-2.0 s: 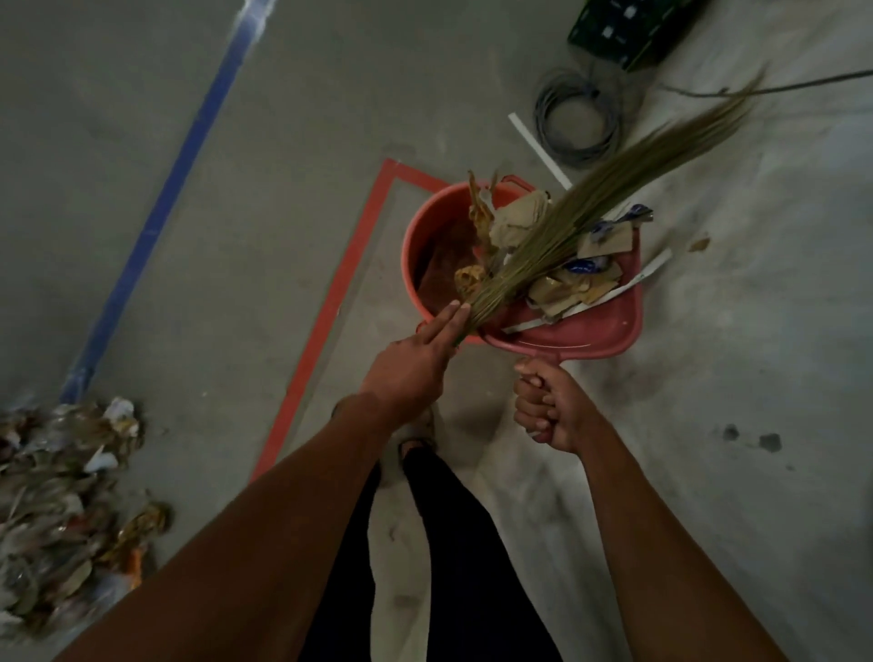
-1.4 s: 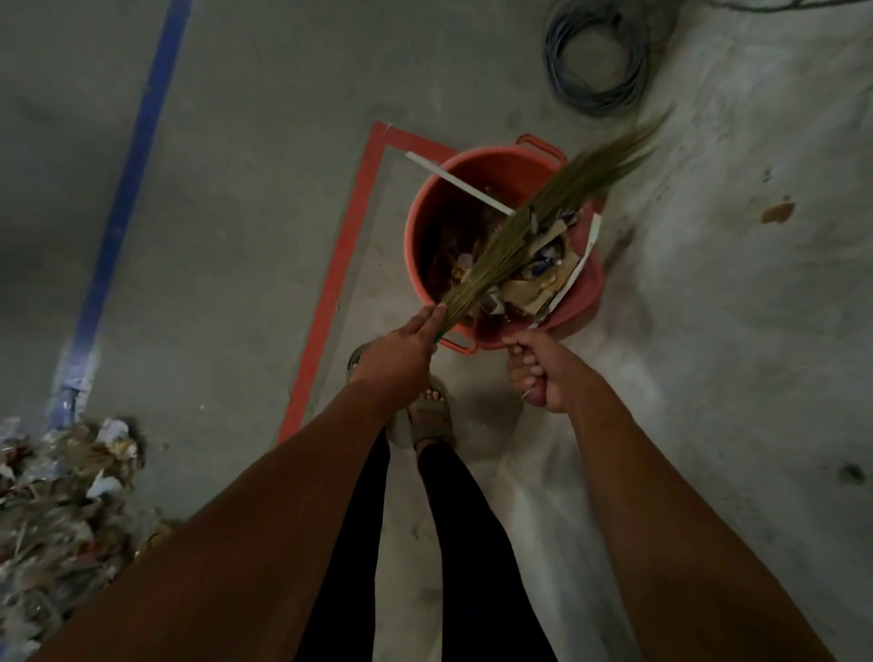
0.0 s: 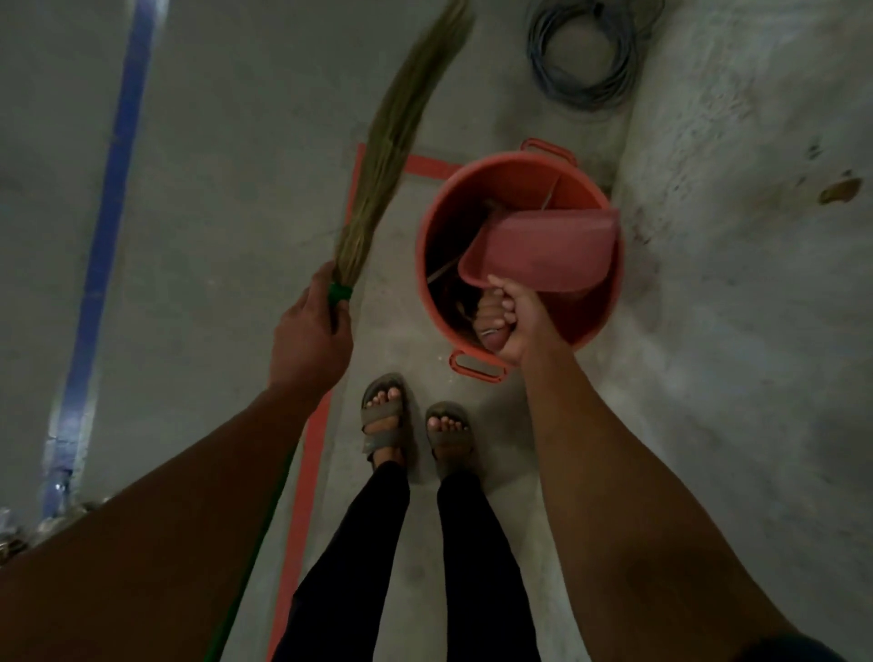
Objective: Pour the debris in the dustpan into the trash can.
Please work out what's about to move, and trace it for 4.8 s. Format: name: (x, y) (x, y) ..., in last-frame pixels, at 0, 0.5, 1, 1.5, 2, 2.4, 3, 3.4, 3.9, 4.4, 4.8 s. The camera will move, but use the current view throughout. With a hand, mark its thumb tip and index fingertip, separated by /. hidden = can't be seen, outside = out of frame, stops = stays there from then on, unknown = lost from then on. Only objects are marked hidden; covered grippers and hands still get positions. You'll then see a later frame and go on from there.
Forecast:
grass broom with green handle: (352, 257) (364, 265) (377, 263) (373, 279) (320, 330) (224, 452) outside outside (83, 602) (80, 653) outside
pinkish-red plastic dustpan: (543, 251) (513, 253) (521, 283) (518, 292) (476, 280) (332, 400) outside outside outside outside outside
left hand: (342, 304)/(332, 260) (351, 306)/(346, 265) (368, 303)/(359, 264) (365, 319)/(356, 281) (324, 379)/(304, 333) (248, 504)/(212, 461) outside outside (136, 611)/(100, 605) (121, 646)/(90, 657) outside
right hand: (485, 284)/(502, 295) (483, 277)/(500, 289) (492, 293)/(513, 309) (484, 297)/(510, 311) (428, 325)/(447, 342) (318, 466)/(341, 473) outside outside outside outside outside

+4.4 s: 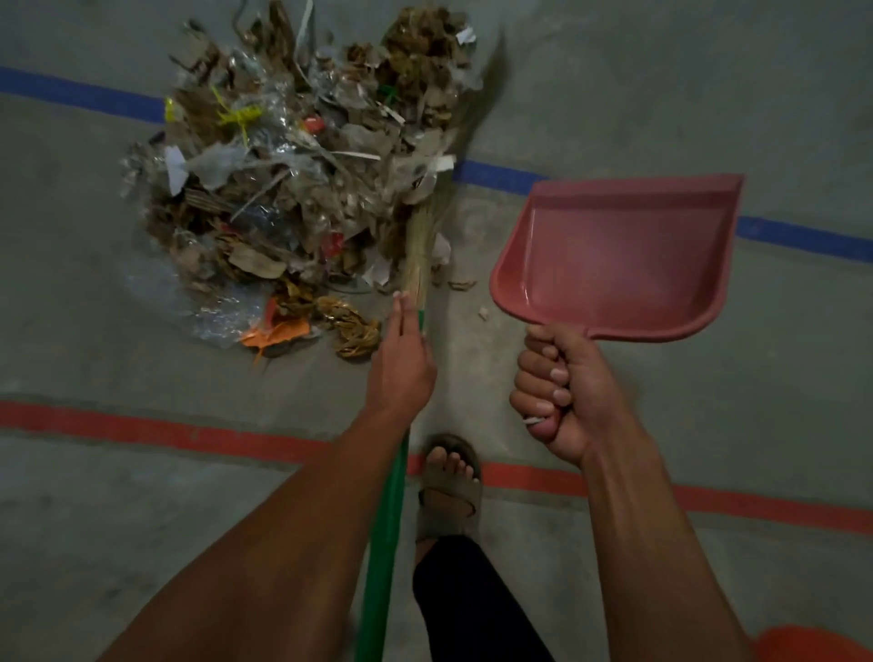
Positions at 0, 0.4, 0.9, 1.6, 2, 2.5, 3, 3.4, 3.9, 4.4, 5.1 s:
grass broom with green handle: (415, 280) (408, 311) (429, 377) (298, 367) (265, 389) (216, 358) (142, 325) (128, 322) (187, 270) (257, 334) (255, 260)
pinkish-red plastic dustpan: (618, 257) (616, 290) (617, 353) (479, 350) (451, 351) (382, 377) (285, 433) (242, 420) (288, 309) (331, 313) (344, 321)
bunch of crumpled brown paper, orange scrap and plastic: (327, 322) (327, 322) (327, 322) (327, 322) (327, 322) (327, 322) (327, 322) (327, 322) (327, 322) (380, 282) (386, 282)
left hand: (421, 332)/(403, 289) (409, 370)/(389, 324) (401, 443)/(409, 385) (277, 430)/(271, 372) (237, 439)/(243, 390) (200, 410)/(188, 355) (143, 372)/(119, 325) (129, 363)/(110, 321) (189, 305)/(166, 266) (234, 370)/(240, 329) (237, 287)/(237, 256)
right hand: (529, 332)/(554, 352) (515, 370)/(540, 396) (509, 425)/(531, 454) (405, 444)/(422, 465) (389, 443)/(404, 457) (339, 460)/(357, 471) (251, 511)/(276, 517) (219, 482)/(240, 486) (264, 348)/(280, 355) (311, 365)/(338, 368) (323, 374)/(349, 385)

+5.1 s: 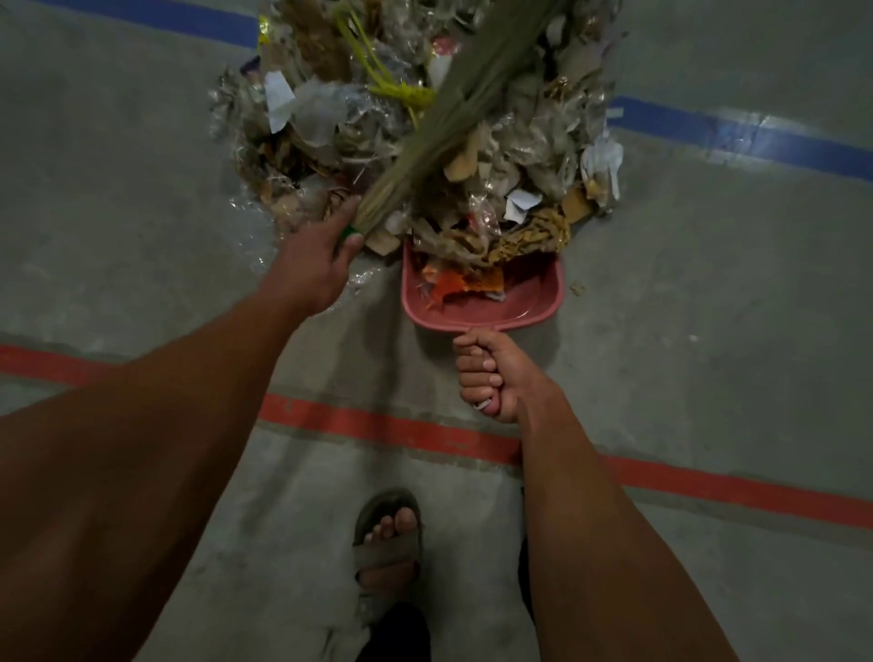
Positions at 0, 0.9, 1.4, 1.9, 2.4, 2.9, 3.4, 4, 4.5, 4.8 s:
grass broom with green handle: (377, 205) (423, 327) (544, 385) outside hidden hidden hidden outside outside outside
pinkish-red plastic dustpan: (483, 283) (515, 321) (653, 387) outside hidden hidden hidden outside outside outside
bunch of crumpled brown paper, orange scrap and plastic: (502, 243) (534, 277) (649, 308) outside outside outside outside outside outside outside
left hand: (358, 237)/(354, 201) (392, 365)/(405, 317) (463, 461)/(514, 381) outside unknown
right hand: (453, 346)/(488, 360) (484, 394)/(522, 405) (589, 517)/(657, 555) outside unknown

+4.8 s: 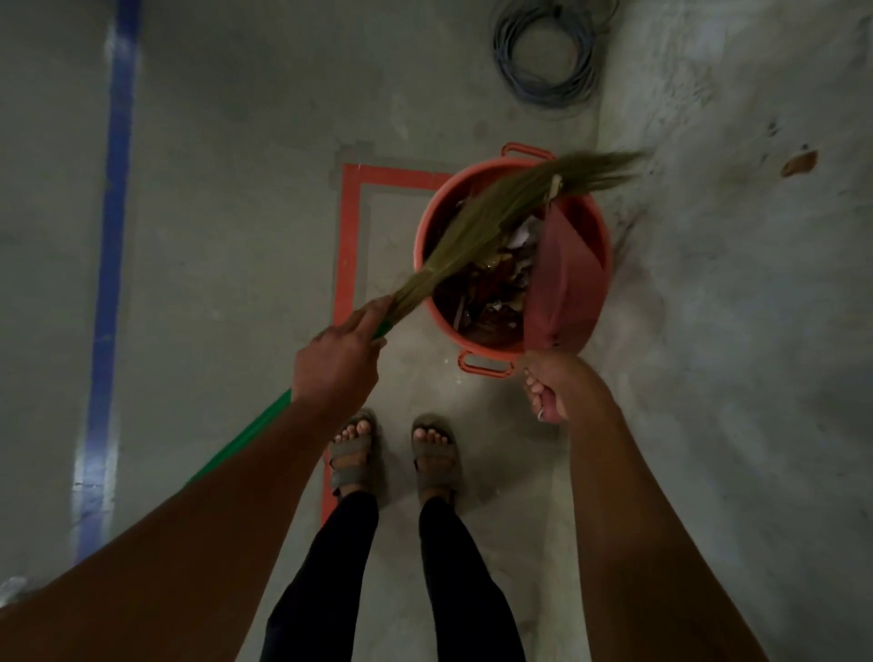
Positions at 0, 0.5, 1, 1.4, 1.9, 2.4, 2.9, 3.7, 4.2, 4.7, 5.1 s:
grass broom with green handle: (409, 293) (432, 304) (445, 321) (427, 325) (381, 304) (374, 311) (392, 300) (385, 313) (386, 308) (385, 310) (360, 337)
pinkish-red plastic dustpan: (563, 283) (576, 300) (588, 308) (613, 281) (516, 260) (521, 298) (506, 282) (504, 301) (499, 287) (500, 294) (512, 303)
left hand: (382, 338)/(386, 291) (400, 356)/(403, 307) (421, 371)/(423, 319) (405, 374)/(398, 330) (375, 340)/(363, 310) (370, 341)/(360, 317) (387, 329)/(379, 306) (380, 345)/(370, 321) (379, 342)/(370, 319) (379, 340)/(370, 317) (361, 368)/(343, 340)
right hand: (528, 375)/(529, 380) (556, 398)/(567, 402) (584, 407)/(585, 404) (568, 376)/(585, 370) (488, 287)/(513, 289) (498, 302)/(524, 312) (468, 286)/(491, 294) (480, 299)/(505, 310) (468, 286)/(491, 297) (467, 291)/(490, 296) (479, 319)/(497, 331)

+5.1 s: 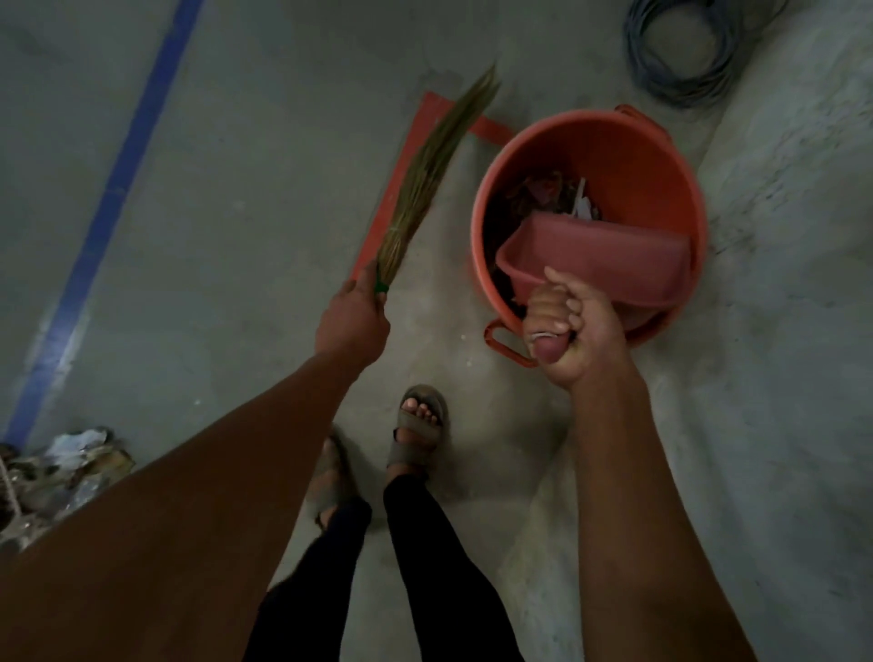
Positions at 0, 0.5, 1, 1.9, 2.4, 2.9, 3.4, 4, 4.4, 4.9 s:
grass broom with green handle: (390, 259) (325, 357) (122, 540) (47, 563) outside outside (13, 582) (56, 610) (101, 600) (108, 638)
pinkish-red plastic dustpan: (596, 262) (416, 285) (190, 472) outside outside outside outside outside outside outside
left hand: (380, 295)/(370, 257) (321, 389)/(321, 349) (156, 570)/(140, 550) (83, 577)/(49, 571) outside (6, 559)/outside (57, 580)/(21, 586) (110, 618)/(67, 613) (158, 638)/(106, 612) outside/(119, 652)
right hand: (544, 272)/(565, 290) (365, 327)/(379, 346) (176, 517)/(183, 532) (25, 604)/(27, 610) outside outside outside (33, 607)/(26, 611) (57, 615)/(50, 619) (76, 621)/(70, 627)

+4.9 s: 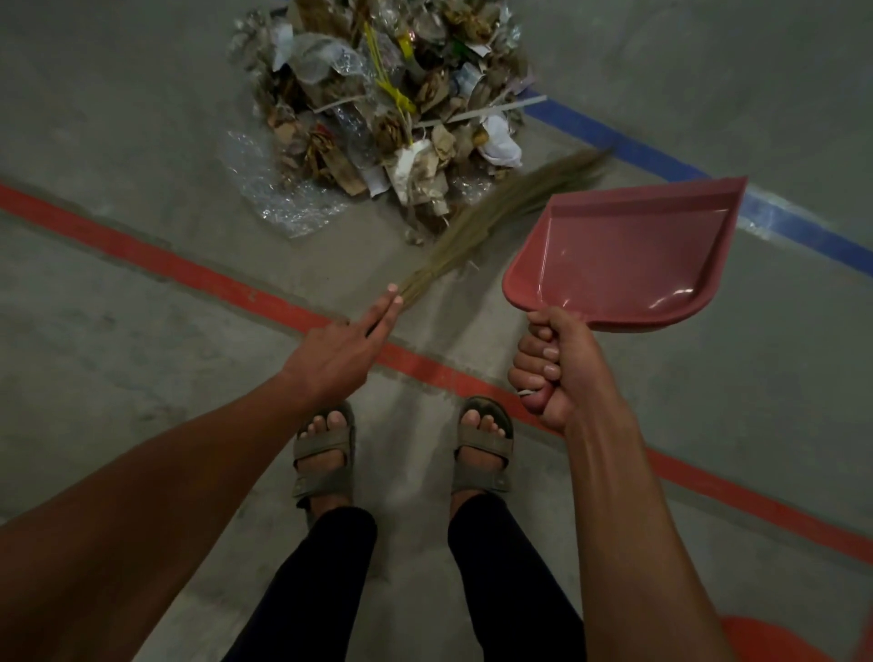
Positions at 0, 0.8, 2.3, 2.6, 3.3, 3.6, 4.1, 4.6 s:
grass broom with green handle: (415, 284) (295, 218) (375, 163) (402, 135) (402, 201) (414, 195) (496, 165) outside
pinkish-red plastic dustpan: (626, 255) (457, 293) (442, 180) (447, 183) (458, 205) (489, 216) (712, 253) outside
bunch of crumpled white paper and wrappers: (430, 166) (430, 166) (446, 174) (455, 178) (465, 214) (493, 222) (616, 242) outside
left hand: (348, 348)/(397, 298) (265, 273)/(282, 219) (349, 205)/(360, 159) (381, 171)/(384, 126) (370, 237)/(388, 191) (365, 250)/(396, 184) (327, 304)/(435, 129) outside
right hand: (529, 319)/(550, 334) (407, 355)/(427, 366) (412, 228)/(436, 238) (419, 232)/(442, 240) (423, 272)/(452, 282) (437, 310)/(480, 326) (487, 496)/(608, 621) outside

